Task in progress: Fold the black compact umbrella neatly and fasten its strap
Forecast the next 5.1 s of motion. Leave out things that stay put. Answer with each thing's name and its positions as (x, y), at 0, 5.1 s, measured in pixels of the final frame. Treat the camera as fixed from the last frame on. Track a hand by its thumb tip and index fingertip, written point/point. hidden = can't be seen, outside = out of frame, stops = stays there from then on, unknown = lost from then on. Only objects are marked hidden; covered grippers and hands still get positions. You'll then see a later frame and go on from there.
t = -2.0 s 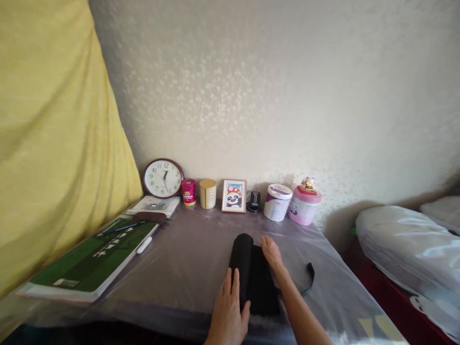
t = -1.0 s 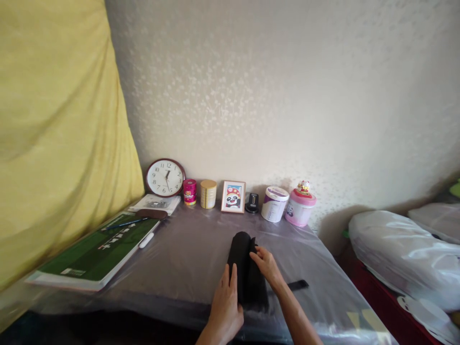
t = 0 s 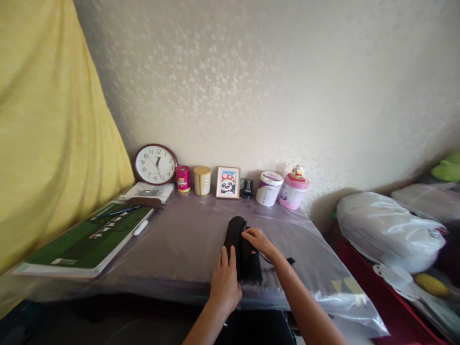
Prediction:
black compact umbrella: (241, 249) (246, 262)
left hand: (230, 284)/(232, 247) (253, 310)/(233, 275)
right hand: (241, 234)/(242, 239) (249, 239)/(247, 239)

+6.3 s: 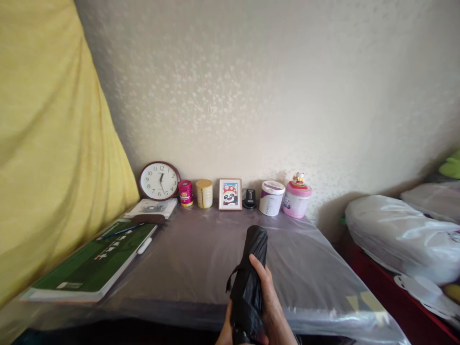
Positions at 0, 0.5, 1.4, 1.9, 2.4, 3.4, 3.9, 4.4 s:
black compact umbrella: (249, 281) (247, 283) (242, 269) (238, 270) (239, 268) (234, 274) (234, 273) (239, 272)
left hand: (258, 341)/(241, 293) (249, 337)/(228, 283) (234, 301)/(229, 265) (228, 299)/(233, 268) (228, 299)/(238, 274) (216, 316)/(223, 279) stops
right hand: (253, 255)/(247, 256) (247, 258)/(247, 255) (245, 260)/(253, 248) (244, 265)/(241, 264) (249, 272)/(247, 273) (253, 252)/(250, 251) (238, 266)/(228, 258) (280, 272)/(274, 266)

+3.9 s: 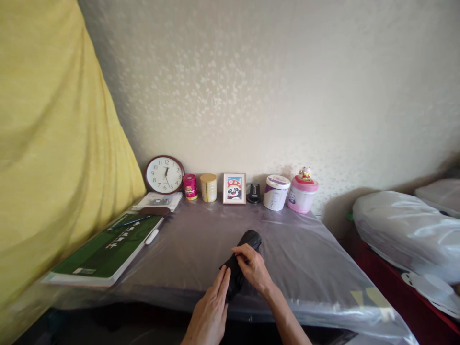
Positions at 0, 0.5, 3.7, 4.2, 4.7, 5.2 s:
black compact umbrella: (238, 265) (242, 264) (239, 246) (245, 251) (253, 255) (253, 256)
left hand: (219, 303)/(229, 270) (218, 306)/(228, 270) (228, 275)/(230, 266) (227, 280)/(226, 257) (227, 293)/(229, 260) (231, 290)/(230, 260)
right hand: (242, 259)/(232, 251) (284, 266)/(278, 259) (259, 245)/(257, 249) (285, 273)/(284, 274) (298, 262)/(293, 261) (245, 274)/(261, 250)

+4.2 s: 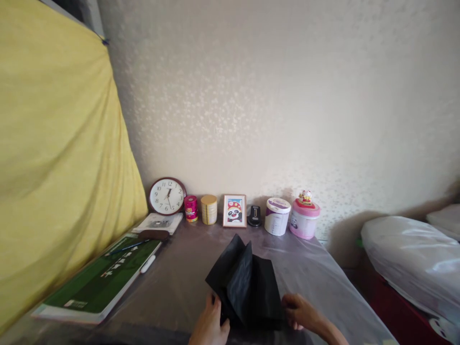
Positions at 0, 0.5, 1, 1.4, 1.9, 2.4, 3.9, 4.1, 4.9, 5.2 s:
black compact umbrella: (243, 285) (251, 291) (251, 292) (250, 289) (251, 289) (249, 287) (251, 290) (251, 290) (246, 289) (246, 288)
left hand: (222, 321)/(222, 292) (221, 339)/(225, 296) (225, 336)/(226, 296) (229, 340)/(230, 300) (230, 344)/(235, 314) (240, 337)/(240, 295) (236, 341)/(240, 294) (237, 344)/(239, 294) (234, 339)/(234, 296) (233, 339)/(233, 298)
right hand: (286, 315)/(285, 316) (300, 302)/(295, 300) (241, 316)/(259, 285) (245, 297)/(250, 277) (224, 287)/(225, 283) (236, 273)/(227, 285) (277, 293)/(280, 287) (275, 292)/(275, 288) (231, 261)/(235, 269) (227, 264)/(230, 272)

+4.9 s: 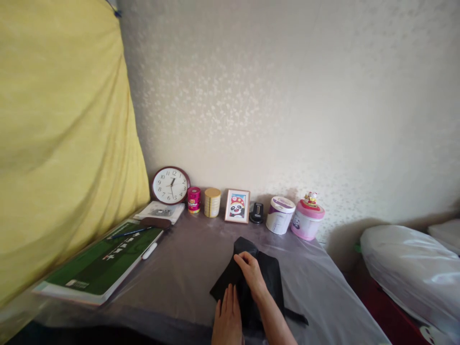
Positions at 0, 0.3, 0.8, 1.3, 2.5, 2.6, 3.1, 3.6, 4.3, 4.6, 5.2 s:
left hand: (233, 330)/(234, 289) (232, 330)/(233, 291) (242, 322)/(247, 289) (233, 317)/(242, 288) (237, 323)/(237, 285) (237, 323)/(237, 285) (237, 322)/(234, 285) (238, 321)/(235, 294) (245, 308)/(247, 284) (244, 309)/(243, 281) (243, 310)/(241, 282)
right hand: (235, 256)/(239, 264) (231, 258)/(233, 266) (227, 264)/(226, 269) (238, 281)/(230, 279) (280, 280)/(279, 281) (277, 281)/(276, 281) (264, 260)/(263, 257) (236, 252)/(238, 248) (227, 262)/(224, 261) (237, 273)/(229, 272) (235, 246)/(232, 251)

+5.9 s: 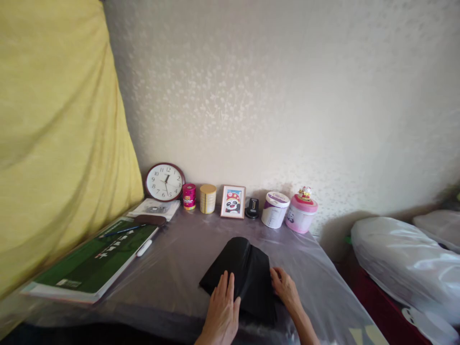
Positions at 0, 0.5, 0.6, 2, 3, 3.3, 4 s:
left hand: (235, 298)/(232, 275) (234, 296)/(231, 274) (235, 297)/(230, 275) (224, 300)/(227, 295) (223, 308)/(230, 274) (223, 308)/(229, 272) (218, 314)/(230, 269)
right hand: (271, 271)/(268, 272) (268, 266)/(267, 274) (266, 266)/(266, 273) (226, 249)/(229, 242) (230, 241)/(225, 242) (238, 241)/(233, 239) (259, 273)/(253, 270)

